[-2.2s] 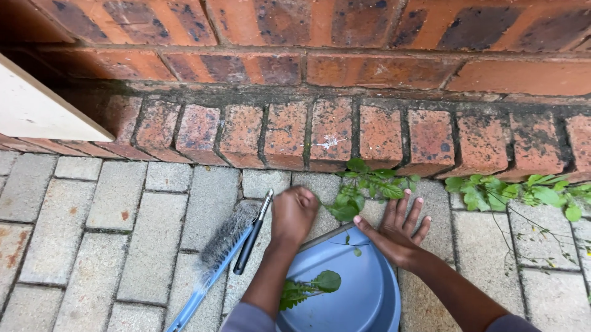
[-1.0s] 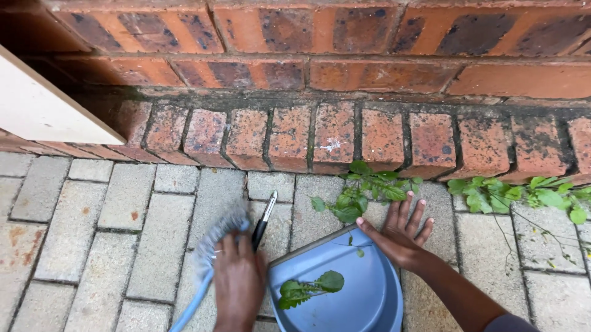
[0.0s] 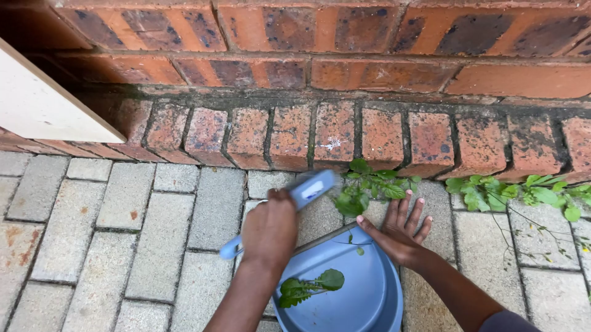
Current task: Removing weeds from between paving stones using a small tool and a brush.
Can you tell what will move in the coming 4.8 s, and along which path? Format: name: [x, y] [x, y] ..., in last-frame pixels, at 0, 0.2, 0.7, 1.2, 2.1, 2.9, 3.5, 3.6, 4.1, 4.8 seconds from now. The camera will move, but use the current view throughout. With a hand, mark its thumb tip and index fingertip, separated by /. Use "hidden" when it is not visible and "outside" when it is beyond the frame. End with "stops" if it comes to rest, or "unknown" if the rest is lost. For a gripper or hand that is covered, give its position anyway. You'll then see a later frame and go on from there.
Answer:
blue hand brush: [280, 212] [251, 245] [253, 228] [262, 227] [270, 223] [277, 282] [243, 259] [214, 237] [229, 282] [226, 250]
left hand: [281, 210]/[275, 207] [262, 233]/[258, 244] [261, 219]/[258, 228] [267, 220]/[264, 228] [276, 218]/[275, 222] [269, 284]/[274, 294] [236, 267]/[243, 267] [211, 244]/[217, 248] [210, 286]/[219, 296] [225, 252]/[230, 260]

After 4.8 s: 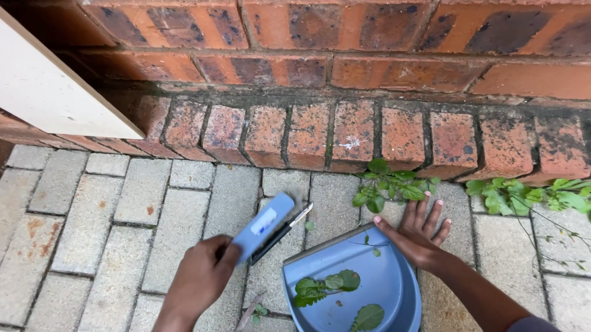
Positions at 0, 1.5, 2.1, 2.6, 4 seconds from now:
blue hand brush: [242, 246] [289, 303] [286, 313] [253, 256] [298, 306]
left hand: [242, 248]/[246, 257] [269, 302]/[271, 317] [256, 315]/[266, 324] [251, 274]/[243, 264] [289, 299]/outside

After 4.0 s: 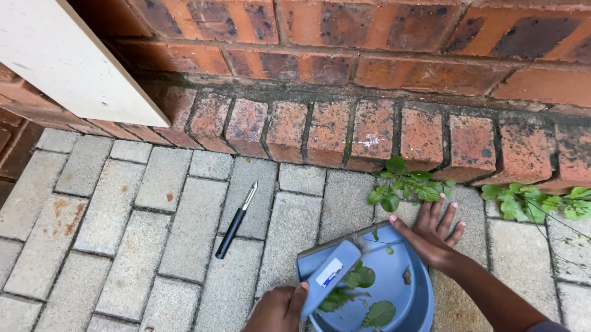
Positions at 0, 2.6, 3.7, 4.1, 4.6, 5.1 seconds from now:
blue hand brush: [312, 293] [306, 312] [208, 277] [212, 274] [241, 284] [265, 274]
black-handled metal weeding tool: [236, 220] [236, 220] [236, 220] [236, 221] [238, 252] [240, 285]
blue plastic dustpan: [368, 281] [387, 305] [378, 296] [382, 302] stops
left hand: [304, 286]/[299, 318] [293, 323]/[303, 312] [242, 268]/[243, 231] [241, 246]/[231, 212] [270, 273]/[269, 257] [274, 315]/[264, 329]
right hand: [394, 222]/[430, 199] [432, 311]/[433, 298] [425, 299]/[429, 291] [429, 283]/[438, 272] [406, 274]/[424, 233] [400, 276]/[408, 259]

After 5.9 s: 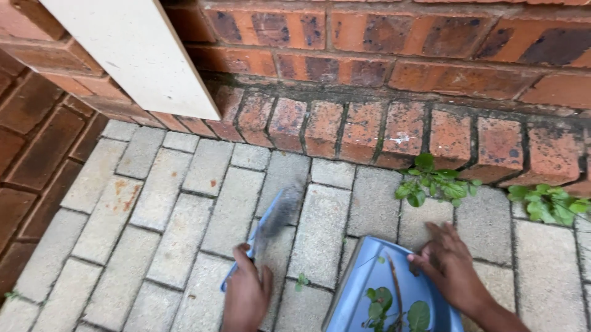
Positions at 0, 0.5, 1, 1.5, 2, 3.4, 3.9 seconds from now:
black-handled metal weeding tool: [300, 275] [324, 272] [330, 266] [328, 258] [328, 257] [324, 260] [328, 251]
left hand: [262, 272]/[248, 251] [327, 278]/[320, 274] [328, 276]/[323, 277] [319, 275]/[321, 271] [329, 269]/[324, 270] [325, 266]/[320, 271] [328, 260]/[321, 262]

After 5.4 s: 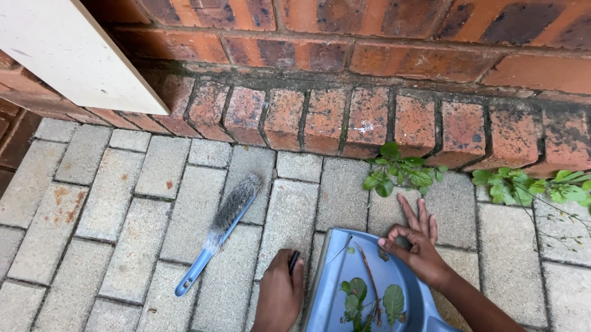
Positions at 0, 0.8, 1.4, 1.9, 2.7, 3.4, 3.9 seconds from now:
black-handled metal weeding tool: [294, 260] [301, 248] [297, 250] [321, 223] [328, 239] [287, 249] [250, 311]
left hand: [299, 263]/[299, 261] [298, 268]/[300, 258] [293, 250]/[295, 267] [309, 225]/[317, 220] [333, 254]/[335, 257] [284, 258]/[288, 254] [243, 318]/[247, 320]

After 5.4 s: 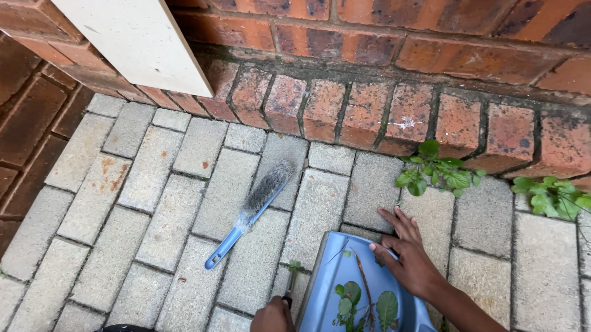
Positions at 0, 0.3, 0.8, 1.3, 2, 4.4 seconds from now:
black-handled metal weeding tool: [287, 298] [289, 296] [282, 297] [296, 312] [295, 260] [315, 265]
left hand: [285, 304]/[284, 313] [285, 309]/[286, 310] [280, 310]/[280, 309] [290, 317]/[291, 315] [293, 277]/[292, 275] unknown
right hand: [372, 248]/[385, 265] [372, 249]/[383, 263] [372, 248]/[379, 263] [371, 249]/[380, 264] [372, 250]/[382, 267] [383, 260]/[377, 229]

